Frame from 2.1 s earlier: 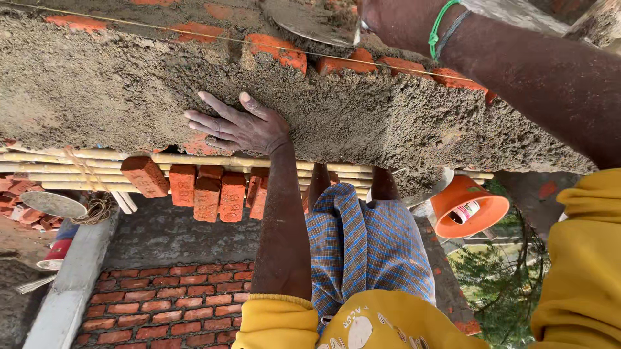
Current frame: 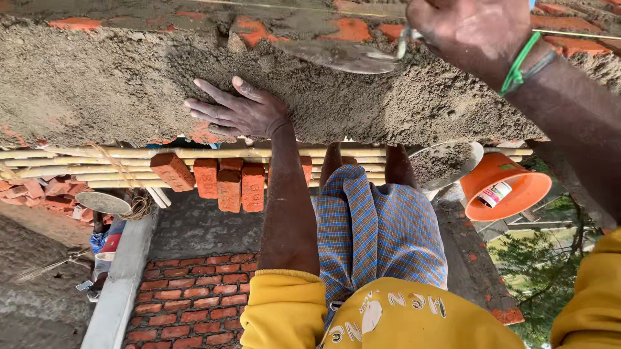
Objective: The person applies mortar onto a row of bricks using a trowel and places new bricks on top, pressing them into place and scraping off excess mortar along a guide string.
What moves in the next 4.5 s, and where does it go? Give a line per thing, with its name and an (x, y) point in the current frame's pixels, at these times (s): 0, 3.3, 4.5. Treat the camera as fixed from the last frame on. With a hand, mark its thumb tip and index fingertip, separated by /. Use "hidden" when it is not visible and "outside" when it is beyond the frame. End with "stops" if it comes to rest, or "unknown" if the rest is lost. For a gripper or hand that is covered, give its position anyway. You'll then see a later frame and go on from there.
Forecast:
steel trowel with blue handle: hidden (312, 1) (474, 124)
left hand: (233, 73)/(195, 73) (253, 64)/(215, 72) (349, 76)/(320, 44)

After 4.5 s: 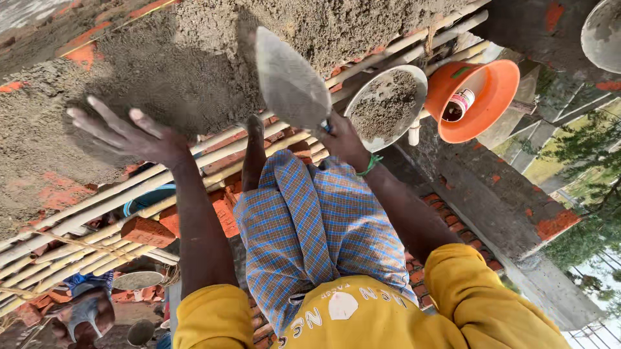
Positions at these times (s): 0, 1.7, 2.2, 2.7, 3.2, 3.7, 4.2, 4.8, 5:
steel trowel with blue handle: (293, 84) hidden (88, 41) (27, 10) (74, 1) (96, 12) outside (71, 30) outside
left hand: (123, 106)/(81, 93) (58, 126)/(43, 148) (50, 115)/(39, 138) (38, 115)/(30, 140) (41, 112)/(32, 138) (33, 115)/(29, 142) (39, 111)/(29, 136) (43, 113)/(32, 137) (38, 119)/(20, 141)

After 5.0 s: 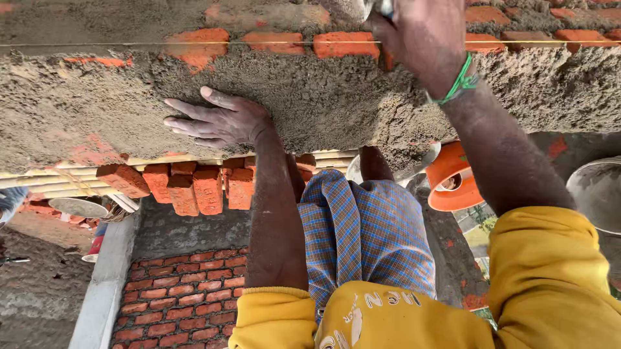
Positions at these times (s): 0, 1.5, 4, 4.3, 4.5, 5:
steel trowel with blue handle: (351, 9) (530, 147) (351, 11) outside outside outside
left hand: (209, 92)/(174, 100) (485, 114)/(487, 81) (239, 73)/(204, 83) stops
right hand: (370, 46)/(385, 20) (523, 147)/(535, 144) outside unknown

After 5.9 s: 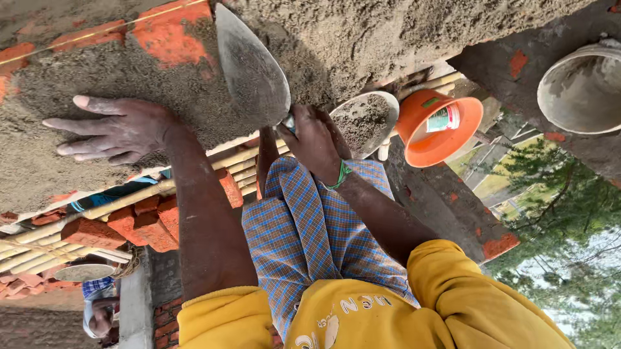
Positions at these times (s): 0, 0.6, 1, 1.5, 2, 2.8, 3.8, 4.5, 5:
steel trowel with blue handle: (254, 74) (345, 88) (477, 47) (415, 89) (416, 59) outside (82, 13) (47, 3) (0, 47)
left hand: (88, 108)/(56, 130) (200, 80)/(171, 53) (360, 13)/outside (470, 87)/(472, 53) (33, 138)/(5, 157) (14, 120)/outside (19, 110)/(3, 138) (12, 105)/outside (15, 105)/(1, 134)
right hand: (278, 126)/(287, 112) (385, 111)/(388, 96) (440, 96)/(445, 89) (388, 131)/(383, 128) (399, 98)/(400, 101) outside outside outside outside

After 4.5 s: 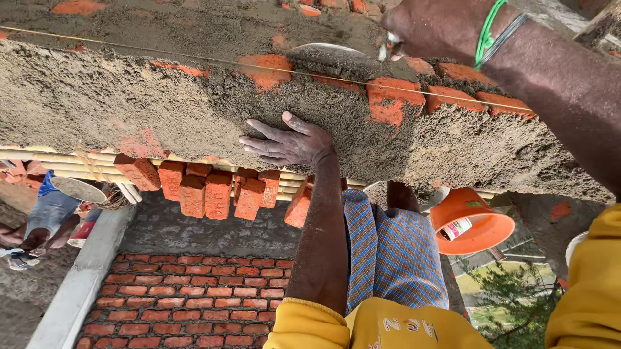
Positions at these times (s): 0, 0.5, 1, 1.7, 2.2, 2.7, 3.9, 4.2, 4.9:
steel trowel with blue handle: (335, 56) (307, 82) (299, 31) (488, 164) (611, 254) (545, 189) (436, 57) (397, 10) outside
left hand: (283, 115)/(247, 120) (284, 115)/(249, 121) (286, 119)/(252, 123) (282, 107)/(253, 96) (519, 161)/(532, 144) (585, 189)/(589, 163) (310, 106)/(271, 109) (312, 104)/(274, 109) (317, 103)/(276, 107)
right hand: (402, 36)/(400, 18) (399, 68)/(366, 42) (364, 46)/(347, 21) (473, 210)/(479, 200) (606, 244)/(610, 249) (508, 208)/(518, 205) unknown

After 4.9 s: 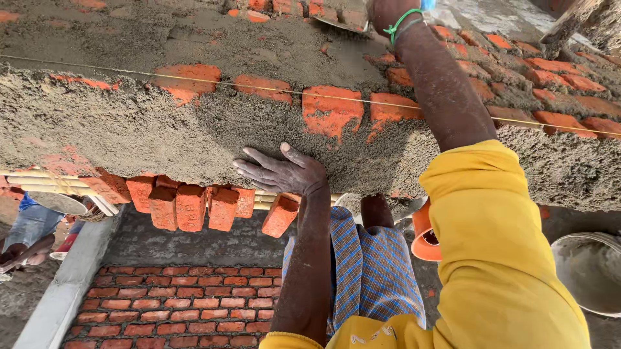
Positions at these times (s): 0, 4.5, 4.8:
steel trowel with blue handle: (340, 19) (386, 125) (472, 215)
left hand: (285, 141)/(246, 144) (296, 134)/(260, 135) (301, 119)/(268, 115)
right hand: (386, 9)/(393, 13) (417, 160)/(439, 145) (438, 240)/(444, 232)

